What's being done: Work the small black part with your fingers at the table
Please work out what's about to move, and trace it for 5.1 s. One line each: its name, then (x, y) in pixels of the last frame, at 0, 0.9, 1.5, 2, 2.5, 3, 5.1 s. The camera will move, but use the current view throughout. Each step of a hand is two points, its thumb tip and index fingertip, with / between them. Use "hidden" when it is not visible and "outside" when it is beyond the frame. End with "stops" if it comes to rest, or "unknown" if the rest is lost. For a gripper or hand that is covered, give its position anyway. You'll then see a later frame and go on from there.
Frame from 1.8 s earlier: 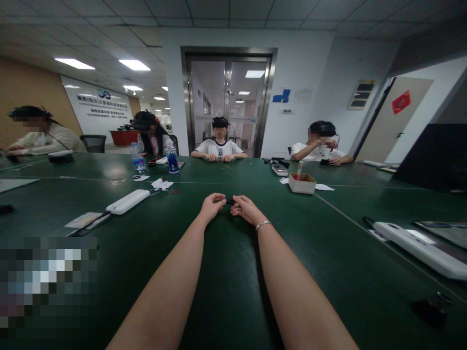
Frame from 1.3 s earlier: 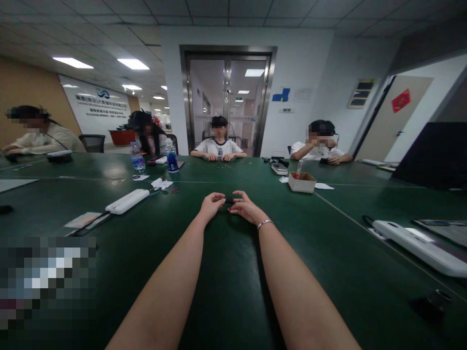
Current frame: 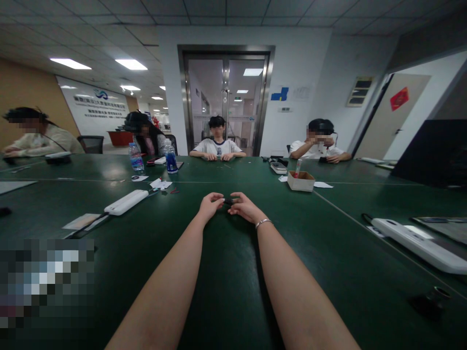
small black part with metal ring: (433, 302) (433, 302) (433, 302) (433, 302) (433, 302) (433, 302) (284, 227)
right hand: (229, 203)/(231, 195) (230, 199)/(231, 197) (229, 200)/(233, 192) (228, 201)/(234, 192) (229, 201)/(234, 191) (232, 205)/(231, 195) (280, 233)/(278, 229)

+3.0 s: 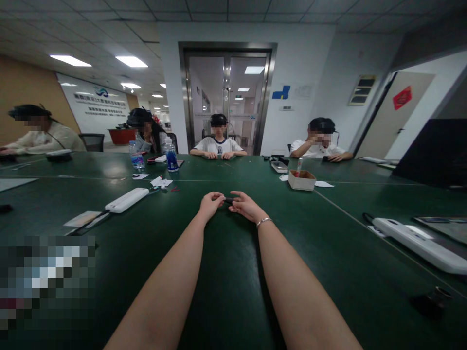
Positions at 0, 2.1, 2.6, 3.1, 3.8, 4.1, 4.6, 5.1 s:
small black part with metal ring: (228, 202) hidden hidden (42, 293) hidden hidden hidden hidden
small black part with metal ring: (436, 302) (285, 226) (237, 200) stops
right hand: (233, 204)/(231, 193) (281, 232)/(278, 228) (234, 203)/(234, 202) (233, 204)/(233, 204) (231, 207)/(233, 206) (229, 207)/(231, 206) (232, 207)/(234, 205) (236, 202)/(236, 199)

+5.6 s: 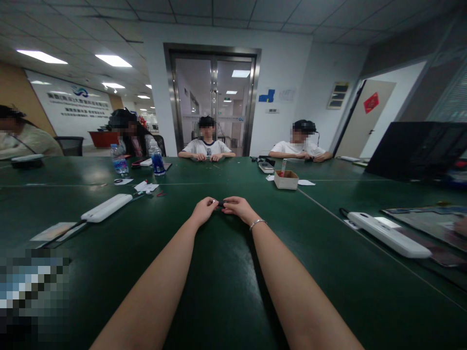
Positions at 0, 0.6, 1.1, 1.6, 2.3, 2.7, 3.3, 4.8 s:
left hand: (218, 202)/(217, 203) (218, 202)/(217, 206) (217, 200)/(216, 209) (216, 198)/(214, 212) (214, 197)/(212, 210) (212, 196)/(211, 209) (212, 196)/(210, 210) (215, 201)/(217, 201)

